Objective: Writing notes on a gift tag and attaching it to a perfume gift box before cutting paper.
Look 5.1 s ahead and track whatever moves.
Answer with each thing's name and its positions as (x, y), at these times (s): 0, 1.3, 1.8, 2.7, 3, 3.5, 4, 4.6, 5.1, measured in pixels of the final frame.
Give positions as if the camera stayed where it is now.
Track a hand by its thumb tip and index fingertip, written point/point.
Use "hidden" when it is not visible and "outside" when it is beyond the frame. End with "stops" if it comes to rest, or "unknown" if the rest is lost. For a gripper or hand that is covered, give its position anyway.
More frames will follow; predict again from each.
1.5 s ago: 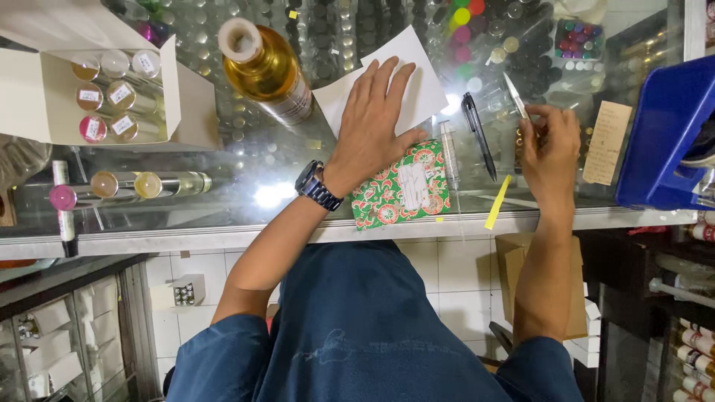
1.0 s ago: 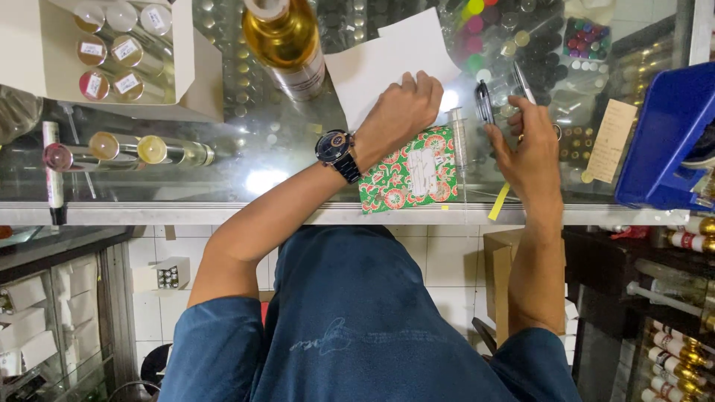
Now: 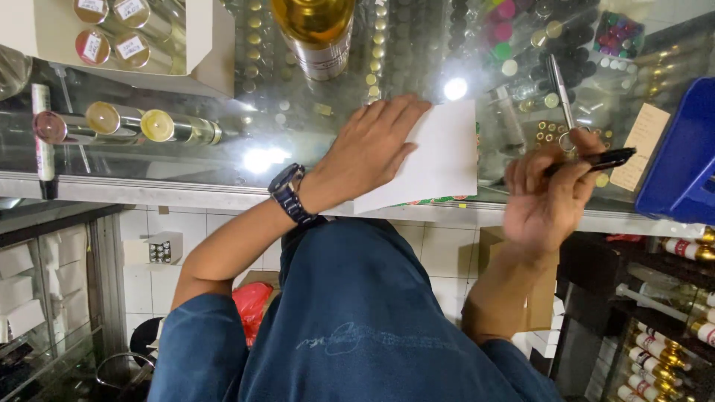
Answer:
white paper sheet: (422, 156) (414, 182) (411, 182) (409, 184) stops
black pen: (592, 162) (463, 167) (472, 170) (455, 167) (459, 174) stops
left hand: (409, 143)/(426, 106) (406, 167)/(410, 159) (403, 165)/(411, 152) (403, 167)/(409, 154) (403, 168)/(410, 153) (400, 170)/(408, 157) stops
right hand: (577, 162)/(575, 135) (448, 153)/(443, 149) (434, 157)/(450, 156) (418, 159)/(436, 155) (424, 157)/(441, 159) (422, 156)/(436, 166) (421, 156)/(438, 166) (423, 153)/(443, 167) (426, 155)/(448, 169)

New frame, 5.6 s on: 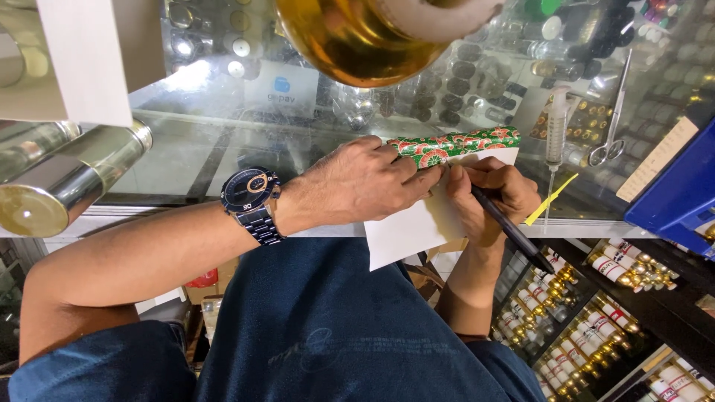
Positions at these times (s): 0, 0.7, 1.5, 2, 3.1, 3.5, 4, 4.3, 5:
right hand: (451, 163)/(474, 186) (447, 163)/(471, 187) (462, 163)/(480, 183) (457, 166)/(483, 192) (461, 163)/(482, 191) (464, 163)/(481, 185) (463, 159)/(481, 183) (462, 161)/(481, 186) (468, 168)/(485, 175)

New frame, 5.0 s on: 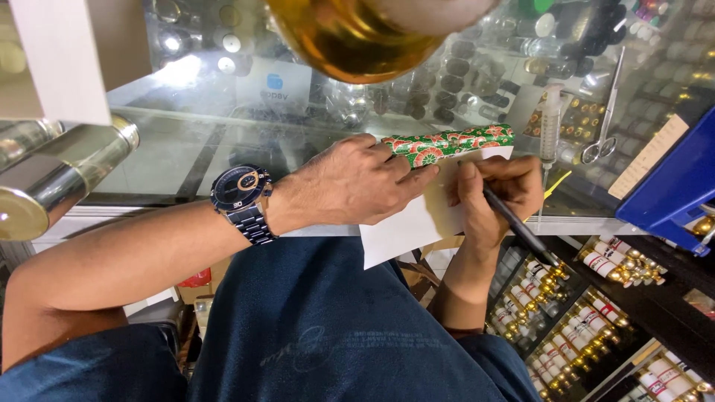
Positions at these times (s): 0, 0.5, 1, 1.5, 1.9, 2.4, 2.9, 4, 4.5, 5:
black pen: (509, 216) (485, 218) (486, 222) (488, 222) (489, 223) (489, 222) (492, 223) (495, 221) (496, 221) (508, 223)
right hand: (464, 168)/(481, 175) (438, 176)/(457, 180) (443, 173)/(459, 185) (445, 171)/(463, 187) (444, 172)/(462, 188) (446, 171)/(462, 188) (450, 172)/(469, 192) (453, 169)/(470, 189) (454, 167)/(473, 190) (455, 168)/(476, 191)

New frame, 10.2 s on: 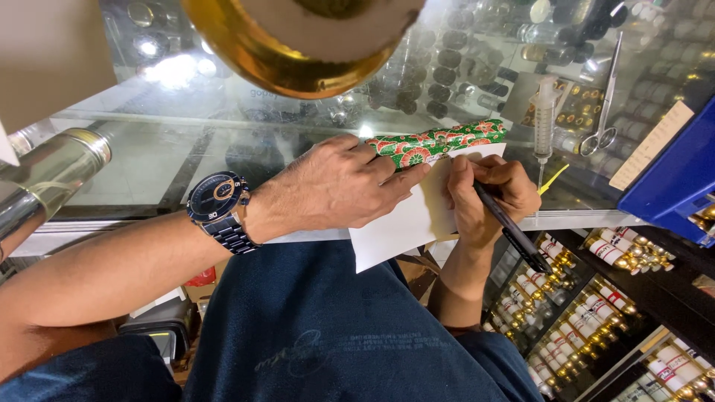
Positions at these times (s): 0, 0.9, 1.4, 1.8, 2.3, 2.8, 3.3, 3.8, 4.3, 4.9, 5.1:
white paper sheet: (417, 212) (408, 217) (397, 222) stops
left hand: (403, 192)/(414, 174) (395, 191)/(397, 181) (387, 205)/(409, 176) (387, 204)/(412, 175) (392, 203)/(412, 173) stops
right hand: (456, 159)/(478, 189) (444, 168)/(462, 181) (442, 173)/(461, 173) (445, 168)/(463, 181) (444, 169)/(461, 182) (439, 166)/(458, 185) (442, 167)/(460, 182) (444, 165)/(467, 187) (446, 163)/(469, 187) stops

